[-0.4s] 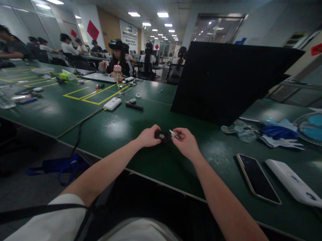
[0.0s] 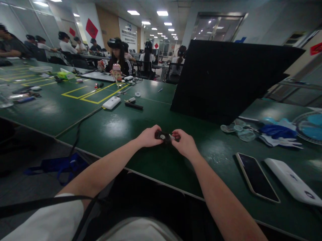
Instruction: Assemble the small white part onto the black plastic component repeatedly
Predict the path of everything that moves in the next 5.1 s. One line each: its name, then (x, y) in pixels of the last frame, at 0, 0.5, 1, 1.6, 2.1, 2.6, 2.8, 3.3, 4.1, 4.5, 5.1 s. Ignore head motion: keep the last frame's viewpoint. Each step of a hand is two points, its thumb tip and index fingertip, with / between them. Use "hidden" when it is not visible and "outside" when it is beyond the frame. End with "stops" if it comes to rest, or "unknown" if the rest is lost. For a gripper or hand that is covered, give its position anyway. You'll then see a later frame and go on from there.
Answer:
black plastic component: (160, 136) (160, 136) (160, 137) (161, 137) (140, 125) (112, 121) (104, 116) (138, 116) (158, 118) (162, 132) (162, 132)
small white ring: (163, 137) (163, 137) (164, 138) (164, 139) (142, 127) (123, 125) (116, 124) (138, 130) (175, 140) (175, 134) (163, 133)
small white part with stem: (172, 137) (171, 133) (169, 138) (168, 138) (147, 128) (117, 126) (170, 145) stops
left hand: (162, 141)/(161, 132) (162, 141)/(162, 132) (163, 143)/(163, 134) (162, 143)/(162, 134) (140, 131)/(142, 122) (110, 124)/(115, 118) (108, 119)/(102, 112) (139, 118)/(136, 114) (159, 122)/(155, 116) (162, 135)/(163, 126) (163, 135)/(162, 127)
right hand: (172, 140)/(171, 133) (173, 133)/(172, 133) (176, 129)/(178, 144) (177, 135)/(181, 146) (175, 139)/(181, 147) (174, 140)/(180, 147) (174, 140)/(180, 147) (175, 140)/(180, 147) (178, 137)/(177, 137) (176, 135)/(176, 134) (171, 143)/(167, 138)

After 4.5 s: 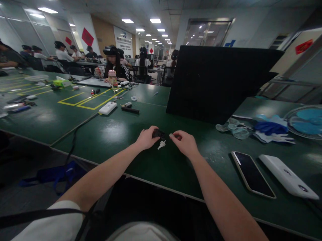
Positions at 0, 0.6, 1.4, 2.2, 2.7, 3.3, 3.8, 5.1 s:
small white ring: (171, 135) (159, 135) (163, 139) (162, 140) (161, 139) (125, 135) (97, 132) (164, 144)
small white part with stem: (162, 145) (162, 145) (167, 136) (168, 140) (166, 138) (130, 133) (106, 129) hidden
left hand: (159, 137)/(159, 129) (159, 137)/(158, 129) (163, 143)/(161, 136) (162, 144)/(161, 136) (162, 144)/(161, 135) (106, 131)/(112, 124) unknown
right hand: (172, 137)/(172, 136) (167, 145)/(163, 140) (168, 135)/(166, 134) (179, 129)/(182, 144) (175, 136)/(180, 146) (174, 138)/(180, 147) (174, 139)/(180, 147) (165, 146)/(163, 143)

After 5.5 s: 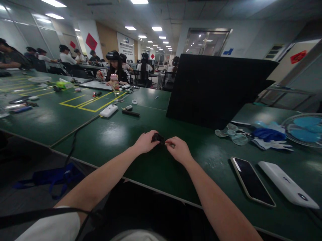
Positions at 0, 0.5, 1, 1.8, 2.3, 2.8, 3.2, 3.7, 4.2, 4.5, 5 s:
black plastic component: (157, 138) (158, 140) (160, 140) (158, 141) (159, 141) (159, 141) (137, 134) (96, 126) (115, 122) (153, 132) (163, 131)
small white ring: (167, 143) (162, 141) (161, 141) (161, 141) (161, 142) (161, 142) (140, 136) hidden hidden hidden (167, 153)
small white part with stem: hidden hidden hidden (167, 144) (166, 143) (166, 144) (144, 137) (103, 131) stops
left hand: (158, 142)/(158, 134) (162, 146)/(162, 137) (160, 144)/(160, 136) (161, 146)/(161, 137) (161, 147)/(162, 138) (161, 147)/(162, 138) (139, 139)/(140, 131) (96, 131)/(100, 124) (117, 119)/(114, 117) (157, 135)/(155, 127) (163, 133)/(160, 125)
right hand: (168, 145)/(165, 144) (165, 143)/(161, 143) (173, 147)/(171, 141) (168, 146)/(167, 139) (168, 143)/(167, 144) (176, 135)/(178, 150) (172, 141)/(177, 152) (172, 141)/(178, 151) (171, 143)/(178, 152) (191, 129)/(185, 143) (181, 132)/(179, 136)

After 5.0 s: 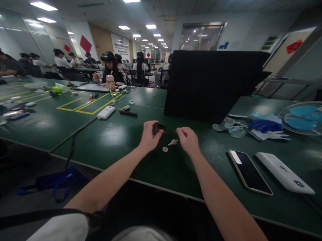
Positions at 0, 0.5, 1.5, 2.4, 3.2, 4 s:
black plastic component: (159, 128) (154, 133) (156, 138) stops
small white ring: (165, 149) (164, 148) (160, 136) (156, 136) (159, 140) (159, 139)
small white part with stem: (173, 142) (173, 142) hidden (168, 142) (163, 139) (162, 138)
left hand: (160, 130)/(157, 122) (155, 136)/(155, 127) (159, 143)/(160, 134) (156, 139)/(155, 131) (161, 143)/(159, 136) (161, 143)/(159, 136)
right hand: (177, 128)/(176, 132) (163, 151)/(164, 149) (163, 138)/(161, 136) (171, 143)/(166, 141) (163, 138)/(163, 139) (169, 139)/(175, 146)

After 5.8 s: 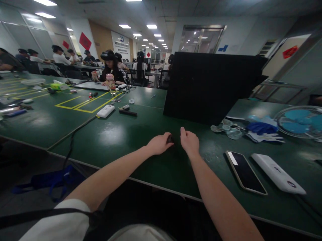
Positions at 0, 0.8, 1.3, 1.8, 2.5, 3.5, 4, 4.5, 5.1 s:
black plastic component: (170, 139) (150, 127) (158, 134) (158, 136) (157, 135) (157, 137) (157, 137) (157, 138) (141, 130)
small white ring: hidden hidden (169, 137) (161, 137) (159, 136) (160, 138) (160, 138) (161, 139) (144, 132)
small white part with stem: (145, 159) (145, 159) (145, 159) (145, 159) (162, 141) (165, 136) (164, 138) (166, 139) (148, 133)
left hand: (172, 143)/(170, 135) (152, 125)/(148, 122) (158, 138)/(158, 129) (160, 140)/(159, 132) (158, 139)/(158, 131) (160, 142)/(159, 134) (160, 142)/(160, 134) (161, 144)/(161, 135) (143, 136)/(143, 127)
right hand: (182, 127)/(181, 139) (154, 151)/(154, 145) (170, 137)/(168, 135) (165, 139)/(164, 138) (164, 144)/(164, 144) (165, 137)/(164, 135) (166, 137)/(165, 137) (171, 130)/(173, 142) (176, 129)/(176, 143)

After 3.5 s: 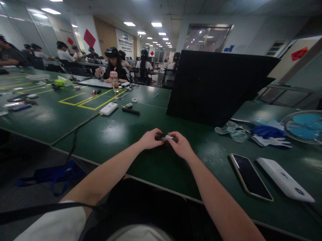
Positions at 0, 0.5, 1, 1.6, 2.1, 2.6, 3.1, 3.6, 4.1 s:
black plastic component: (160, 137) (159, 138) (160, 138) (144, 130) (105, 118) (124, 120) (178, 145) (148, 124) (158, 139)
small white ring: (163, 139) (162, 139) (164, 140) (146, 132) hidden hidden hidden (161, 148) (166, 137)
small white part with stem: (169, 137) (167, 139) (169, 140) (151, 133) (115, 131) (115, 131) (115, 131) (115, 131) hidden
left hand: (163, 143)/(162, 135) (163, 143)/(163, 135) (164, 144)/(164, 135) (146, 136)/(146, 127) (107, 122)/(109, 115) (125, 120)/(121, 116) (180, 151)/(179, 140) (149, 125)/(145, 120) (159, 144)/(160, 136)
right hand: (168, 138)/(167, 136) (170, 138)/(169, 138) (175, 132)/(177, 144) (180, 130)/(179, 145) (177, 131)/(178, 145) (176, 131)/(178, 145) (199, 126)/(189, 138) (160, 151)/(160, 144) (167, 140)/(166, 140)

